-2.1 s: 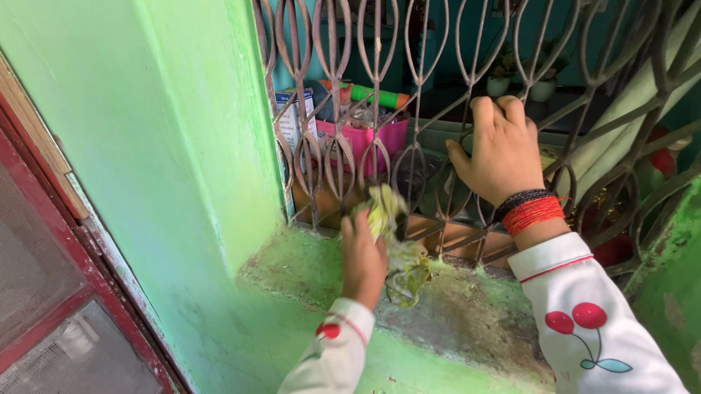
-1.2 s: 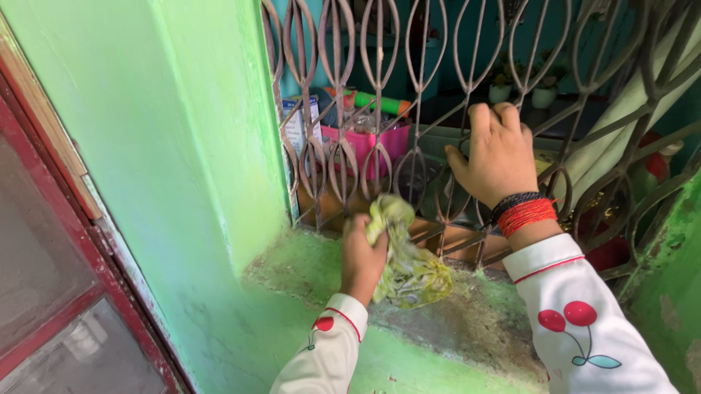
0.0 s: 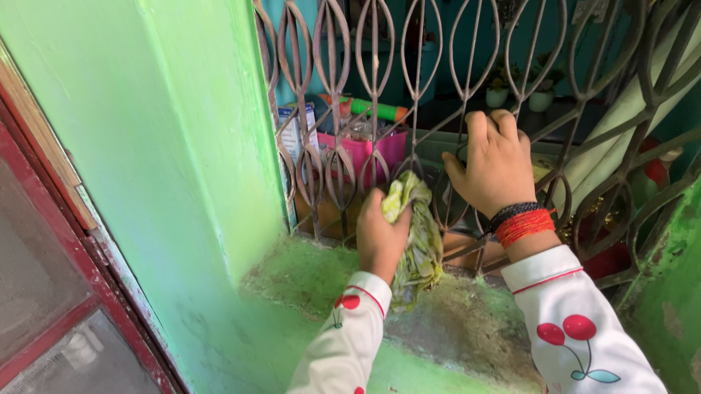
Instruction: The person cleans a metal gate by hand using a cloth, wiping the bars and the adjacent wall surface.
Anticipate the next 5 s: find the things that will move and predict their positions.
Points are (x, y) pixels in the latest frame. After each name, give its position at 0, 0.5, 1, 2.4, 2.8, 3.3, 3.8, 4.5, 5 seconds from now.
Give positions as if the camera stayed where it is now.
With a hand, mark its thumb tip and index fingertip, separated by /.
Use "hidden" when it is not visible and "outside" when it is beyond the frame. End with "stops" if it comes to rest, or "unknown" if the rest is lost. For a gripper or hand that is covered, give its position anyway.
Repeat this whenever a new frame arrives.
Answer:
yellow-green patterned cloth: (416, 235) (410, 240) (414, 252) (425, 171) (418, 194) (405, 209) (390, 240) (398, 179) (386, 212)
left hand: (410, 206)/(390, 198) (414, 179)/(394, 169) (410, 222)/(391, 213) (405, 176)/(391, 152) (400, 200)/(386, 172) (386, 214)/(373, 184) (383, 244)/(400, 219) (312, 218)/(321, 197) (291, 205)/(304, 189)
right hand: (448, 156)/(471, 124) (447, 159)/(470, 126) (448, 159)/(471, 126) (459, 161)/(468, 121) (448, 155)/(470, 122) (445, 155)/(466, 119) (385, 259)/(374, 215) (417, 175)/(389, 158) (394, 217)/(383, 198)

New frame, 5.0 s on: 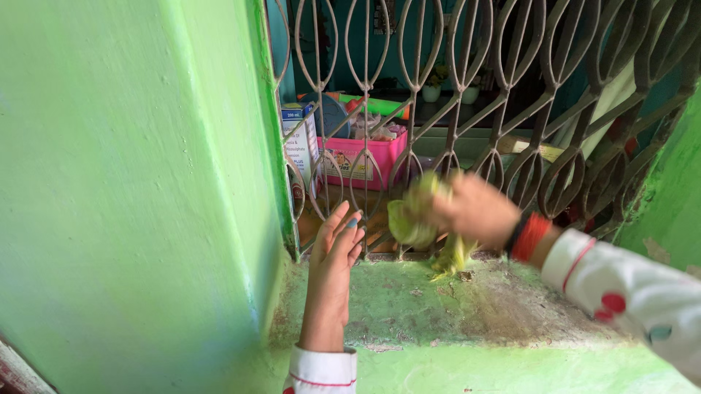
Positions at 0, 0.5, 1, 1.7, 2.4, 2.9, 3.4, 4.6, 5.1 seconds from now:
yellow-green patterned cloth: (425, 213) (422, 238) (401, 235) (407, 222) (398, 190) (390, 258) (381, 226) (334, 214) (336, 189)
left hand: (352, 226)/(345, 204) (358, 224)/(350, 207) (341, 237)/(336, 220) (334, 245)/(331, 230) (339, 243)/(339, 229) (344, 248)/(342, 230) (335, 256)/(332, 237) (299, 252)/(296, 237) (290, 255)/(286, 241)
right hand: (436, 216)/(419, 199) (436, 228)/(403, 228) (421, 248)/(390, 242) (428, 224)/(415, 225) (408, 200)/(383, 183) (387, 258)/(367, 251) (379, 222)/(360, 208) (339, 210)/(315, 188) (337, 175)/(322, 157)

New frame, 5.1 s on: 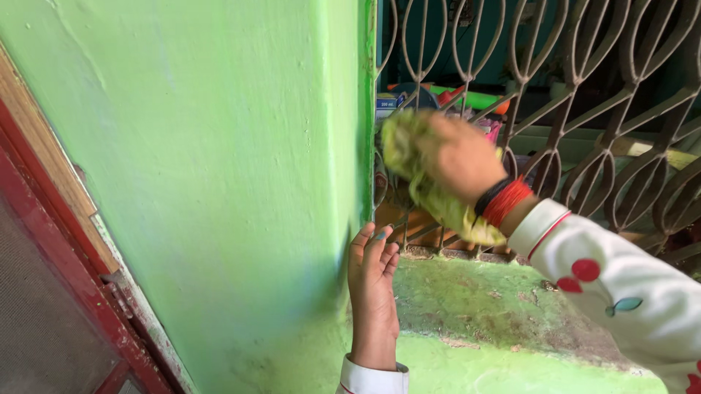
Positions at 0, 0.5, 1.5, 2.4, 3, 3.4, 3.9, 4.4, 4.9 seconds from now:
yellow-green patterned cloth: (425, 177) (412, 242) (461, 256) (423, 242) (461, 253) (457, 256) (497, 257) (501, 264) (544, 273)
left hand: (380, 236)/(373, 223) (376, 250)/(370, 235) (378, 246)/(372, 233) (385, 250)/(379, 237) (403, 240)/(396, 228) (412, 245)/(406, 234) (444, 230)/(437, 220) (432, 236)/(426, 226) (466, 236)/(461, 224)
right hand: (428, 163)/(415, 145) (415, 231)/(405, 221) (459, 265)/(437, 226) (433, 266)/(419, 239) (472, 266)/(466, 240) (466, 276)/(458, 249) (505, 277)/(492, 237) (507, 282)/(495, 240) (549, 282)/(535, 250)

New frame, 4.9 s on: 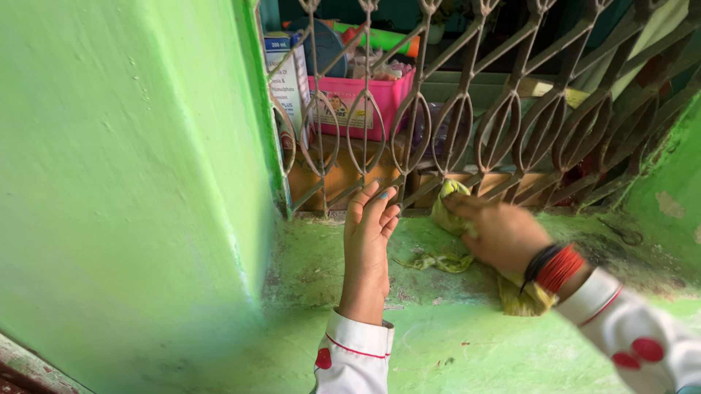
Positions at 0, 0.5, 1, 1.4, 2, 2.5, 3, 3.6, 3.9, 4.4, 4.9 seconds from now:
yellow-green patterned cloth: (460, 224) (498, 242) (522, 244) (531, 240) (483, 222) (488, 91) (461, 128) (335, 66) (346, 169) (333, 152) (360, 223)
left hand: (381, 197)/(377, 184) (400, 202)/(394, 192) (483, 235)/(472, 214) (469, 224)/(458, 202) (472, 211)/(469, 188) (410, 174)/(402, 152) (385, 179)/(378, 156) (313, 192)/(295, 165) (315, 204)/(295, 178) (329, 208)/(301, 180) (375, 199)/(309, 133)
right hand: (464, 233)/(452, 203) (481, 215)/(451, 195) (499, 217)/(477, 200) (528, 200)/(511, 198) (477, 193)/(471, 150) (492, 121)/(483, 91) (459, 117)/(457, 73) (330, 53)/(307, 19) (329, 184)/(304, 167) (328, 145)/(296, 127) (348, 173)/(318, 158)

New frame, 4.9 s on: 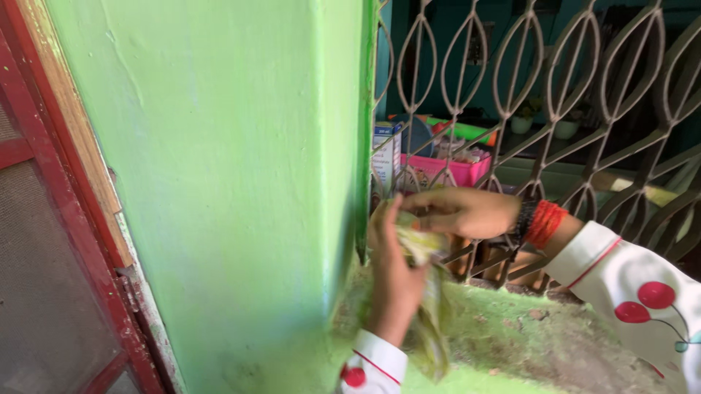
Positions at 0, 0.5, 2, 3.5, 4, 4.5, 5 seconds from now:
yellow-green patterned cloth: (425, 268) (416, 163) (427, 156) (422, 198) (419, 173) (410, 255) (438, 261)
left hand: (440, 252)/(397, 194) (436, 161)/(402, 126) (445, 132)/(411, 111) (407, 204)/(404, 174) (403, 184)/(402, 150) (402, 241)/(382, 231) (423, 232)/(396, 245)
right hand: (421, 227)/(400, 213) (463, 160)/(464, 96) (458, 142)/(462, 109) (461, 138)/(467, 109) (459, 142)/(465, 110) (467, 139)/(470, 98) (479, 153)/(486, 105)

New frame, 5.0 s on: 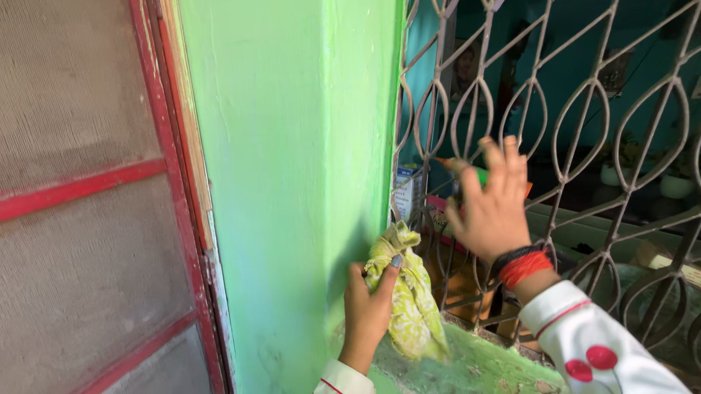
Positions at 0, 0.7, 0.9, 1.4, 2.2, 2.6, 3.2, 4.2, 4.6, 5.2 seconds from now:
yellow-green patterned cloth: (407, 295) (410, 285) (400, 279) (388, 306) (393, 306) (403, 294) (389, 305) (410, 288) (408, 302) (398, 302)
left hand: (395, 265)/(377, 273) (384, 268)/(375, 242) (383, 282)/(384, 255) (382, 290)/(381, 259) (386, 255)/(387, 244) (400, 255)/(395, 238) (396, 238)/(396, 226) (411, 249)/(414, 240) (410, 255)/(410, 244) (398, 253)/(400, 236)
right hand: (449, 204)/(452, 163) (435, 272)/(443, 279) (422, 241)/(424, 243) (404, 253)/(390, 220) (414, 260)/(426, 266) (418, 245)/(420, 241) (398, 254)/(400, 230) (462, 247)/(454, 249) (443, 265)/(446, 262) (417, 259)/(409, 236)

